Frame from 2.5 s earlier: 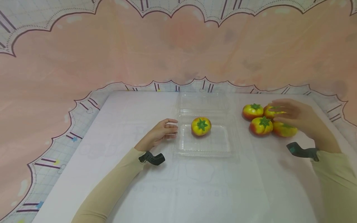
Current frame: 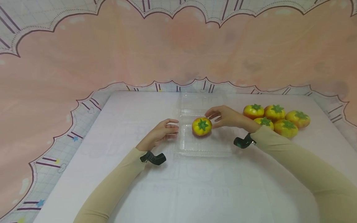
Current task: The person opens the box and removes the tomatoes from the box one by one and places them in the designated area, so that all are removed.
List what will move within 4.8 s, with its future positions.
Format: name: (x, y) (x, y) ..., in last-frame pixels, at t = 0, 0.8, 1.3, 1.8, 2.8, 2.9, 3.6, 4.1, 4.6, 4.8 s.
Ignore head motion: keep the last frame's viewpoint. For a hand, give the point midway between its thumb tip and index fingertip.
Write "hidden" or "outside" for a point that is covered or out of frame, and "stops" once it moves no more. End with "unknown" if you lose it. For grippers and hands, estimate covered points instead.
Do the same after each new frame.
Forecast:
yellow-red tomato: (202, 127) (198, 130) (193, 134) (192, 136) (190, 138) (190, 138) (193, 135) (197, 132) (204, 129) (209, 126)
right hand: (205, 122) (199, 126) (193, 130) (191, 132) (188, 136) (188, 136) (191, 132) (195, 130) (202, 126) (208, 123)

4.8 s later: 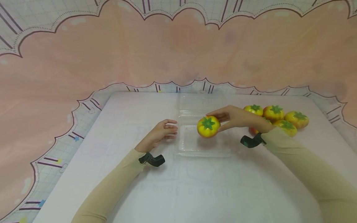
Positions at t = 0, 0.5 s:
yellow-red tomato: (208, 126) (222, 121)
right hand: (207, 123) (221, 118)

